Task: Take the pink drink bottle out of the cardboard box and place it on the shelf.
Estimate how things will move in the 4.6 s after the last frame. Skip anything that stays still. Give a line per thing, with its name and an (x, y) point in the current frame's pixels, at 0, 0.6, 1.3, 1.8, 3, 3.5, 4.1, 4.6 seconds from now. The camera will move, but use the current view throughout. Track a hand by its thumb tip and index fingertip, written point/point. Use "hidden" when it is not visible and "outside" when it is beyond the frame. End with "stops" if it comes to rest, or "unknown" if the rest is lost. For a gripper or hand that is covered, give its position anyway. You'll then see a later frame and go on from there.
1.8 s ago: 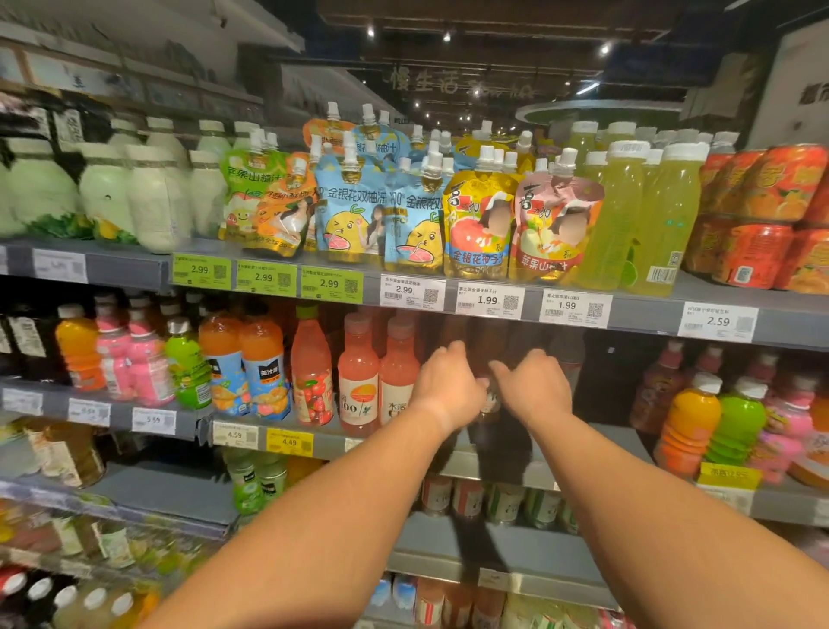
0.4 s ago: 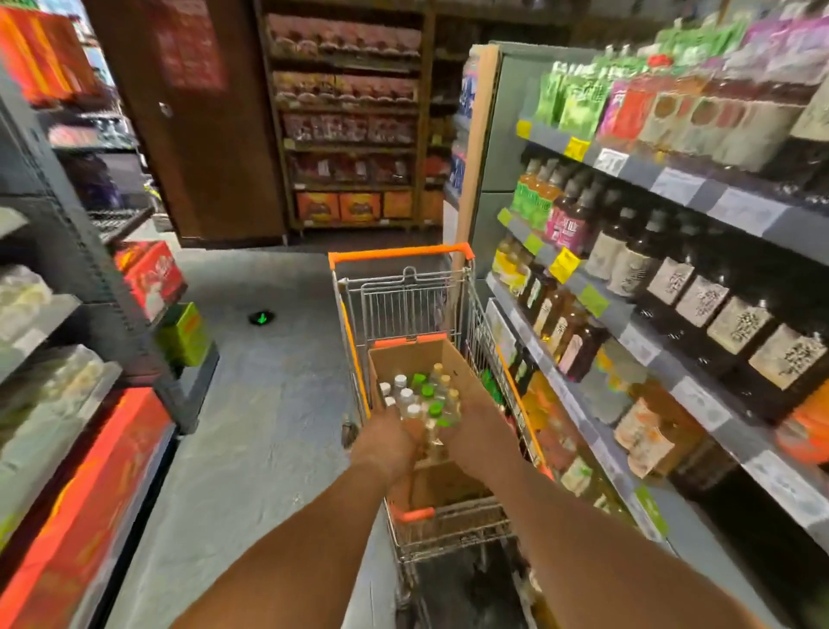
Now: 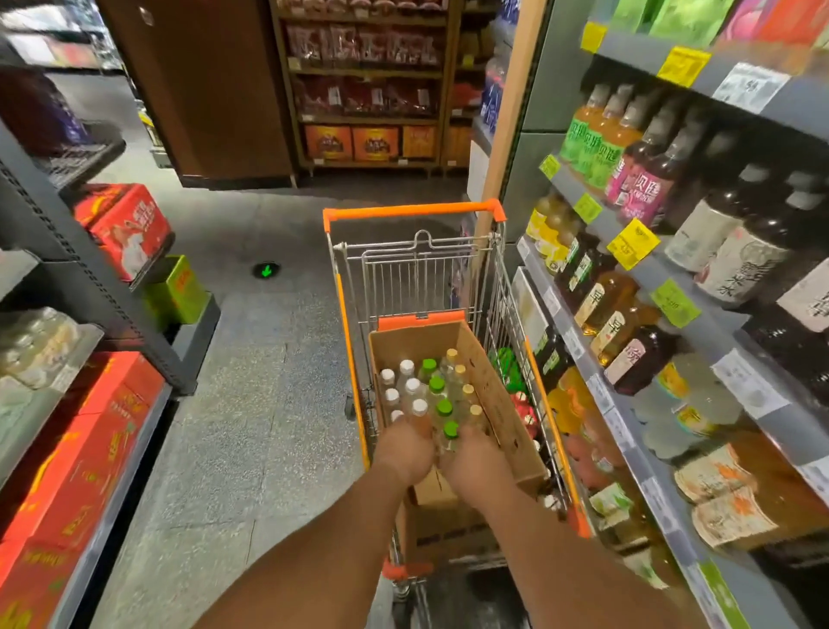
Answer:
pink drink bottle with white cap: (399, 421) (399, 421) (400, 429) (405, 422) (520, 334) hidden hidden hidden
pink drink bottle with white cap: (421, 418) (421, 418) (423, 416) (430, 407) (580, 361) hidden hidden hidden
left hand: (433, 430)/(430, 430) (421, 410)/(417, 412) (419, 419)/(410, 417) (424, 412)/(419, 410) (584, 301)/(547, 313) unknown
right hand: (444, 452)/(449, 445) (424, 421)/(428, 421) (416, 412)/(416, 412) (421, 406)/(422, 405) (610, 319)/(626, 338) unknown

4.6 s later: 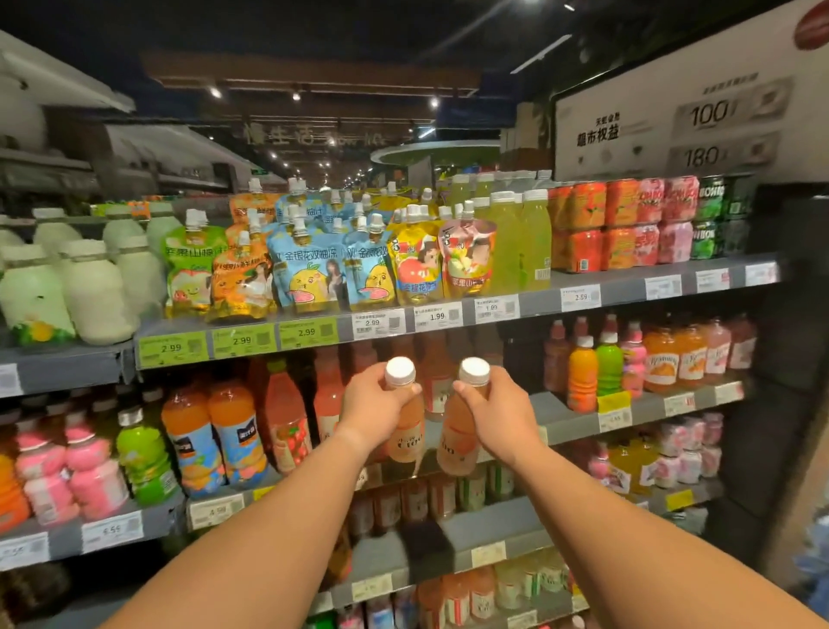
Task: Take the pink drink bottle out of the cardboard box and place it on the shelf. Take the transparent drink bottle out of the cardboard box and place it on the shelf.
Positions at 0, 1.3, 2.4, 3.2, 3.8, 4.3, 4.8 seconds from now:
pink drink bottle with white cap: (404, 415) (415, 395) stops
pink drink bottle with white cap: (462, 420) (446, 389) stops
left hand: (420, 384)/(407, 368) (419, 375)/(397, 381) (377, 442)/(356, 419) unknown
right hand: (457, 380)/(475, 379) (436, 368)/(454, 380) (429, 417)/(446, 410) outside outside outside outside

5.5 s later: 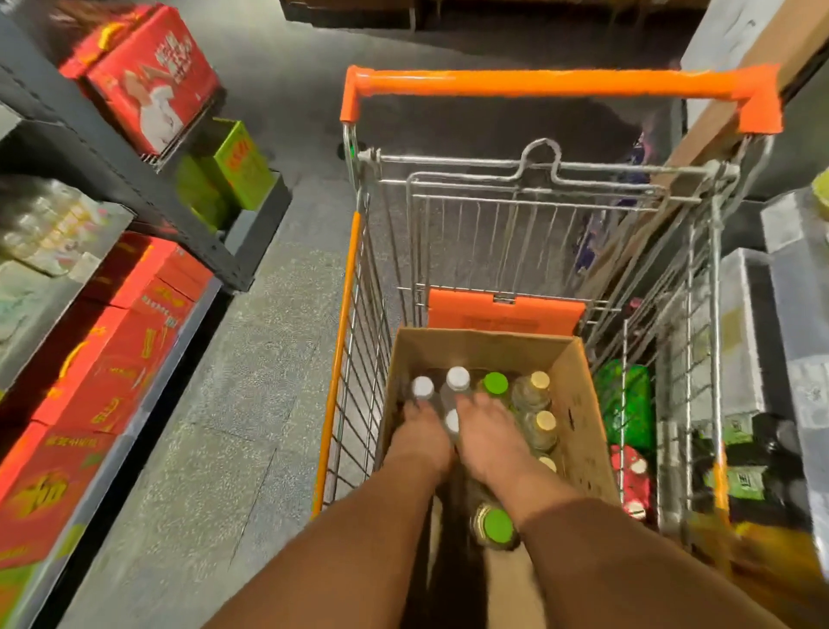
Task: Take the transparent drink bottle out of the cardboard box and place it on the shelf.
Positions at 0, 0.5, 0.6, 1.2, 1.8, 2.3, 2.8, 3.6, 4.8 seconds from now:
transparent drink bottle with white cap: (453, 428) (450, 434) (453, 437) (490, 432) hidden hidden hidden hidden hidden
left hand: (430, 436)/(415, 392) (426, 425)/(424, 424) (429, 426)/(428, 427) (426, 415)/(421, 393) unknown
right hand: (470, 425)/(459, 390) (464, 418)/(454, 412) (465, 423)/(454, 415) (498, 433)/(509, 404) unknown

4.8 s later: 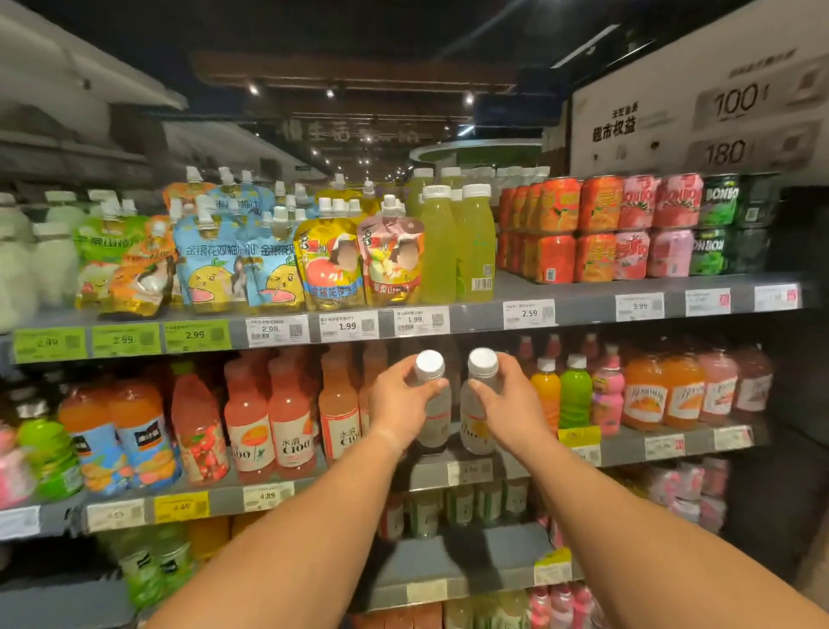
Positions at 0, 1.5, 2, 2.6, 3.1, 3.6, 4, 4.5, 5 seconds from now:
transparent drink bottle with white cap: (433, 405) hidden hidden (418, 387) stops
transparent drink bottle with white cap: (479, 405) hidden (453, 385) stops

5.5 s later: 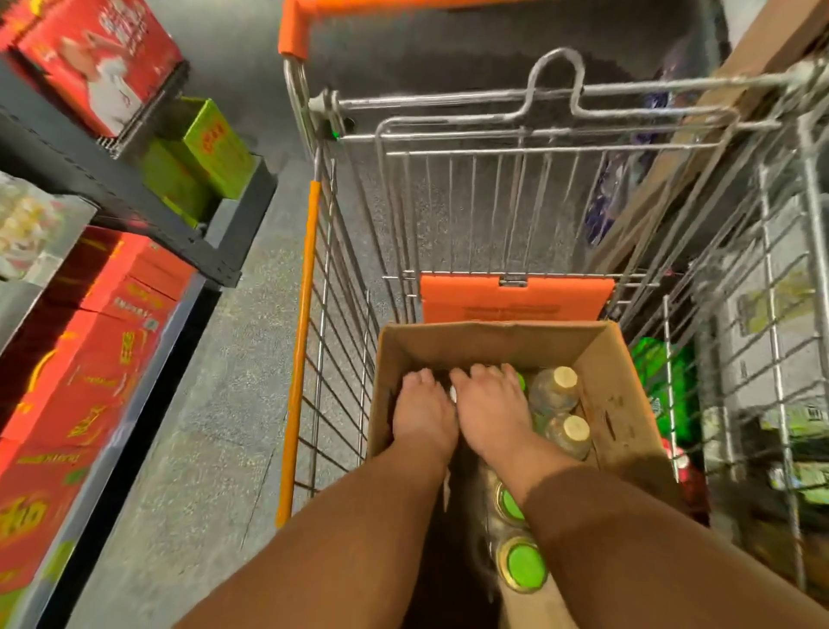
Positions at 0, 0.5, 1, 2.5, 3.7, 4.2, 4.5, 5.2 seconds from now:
transparent drink bottle with white cap: (421, 444) (415, 527) hidden hidden hidden hidden hidden hidden
transparent drink bottle with white cap: (456, 399) (503, 405) hidden hidden hidden hidden hidden hidden
left hand: (445, 404)/(436, 387) (470, 438)/(466, 406) unknown
right hand: (462, 388)/(454, 381) (506, 415)/(507, 386) unknown

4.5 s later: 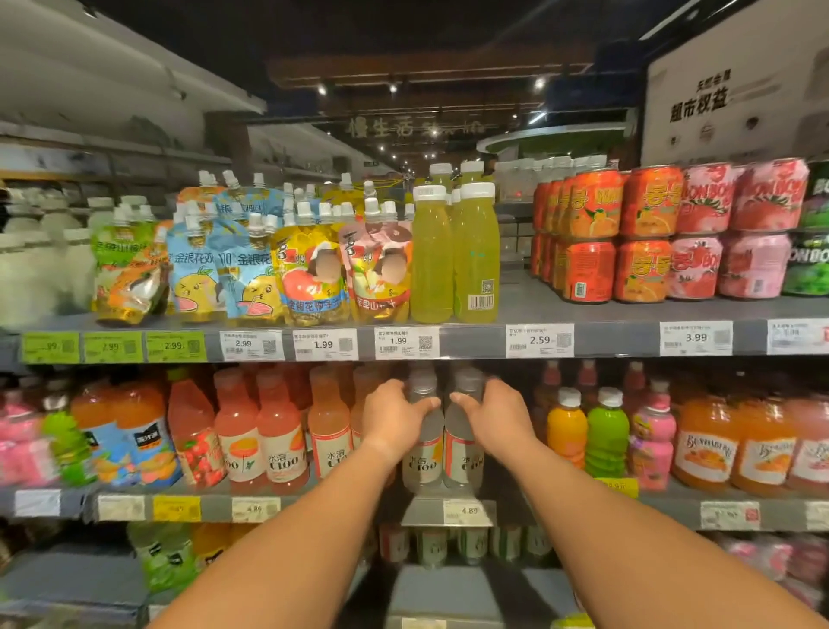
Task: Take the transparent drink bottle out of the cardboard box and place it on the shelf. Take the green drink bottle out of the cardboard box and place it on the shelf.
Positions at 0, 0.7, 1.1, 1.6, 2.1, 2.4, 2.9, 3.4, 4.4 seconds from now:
left hand: (437, 397)/(409, 393) (428, 406)/(406, 402) (396, 434)/(378, 408) outside outside outside outside outside outside
right hand: (455, 391)/(476, 398) (447, 404)/(469, 408) (450, 444)/(480, 432) outside outside outside outside outside outside

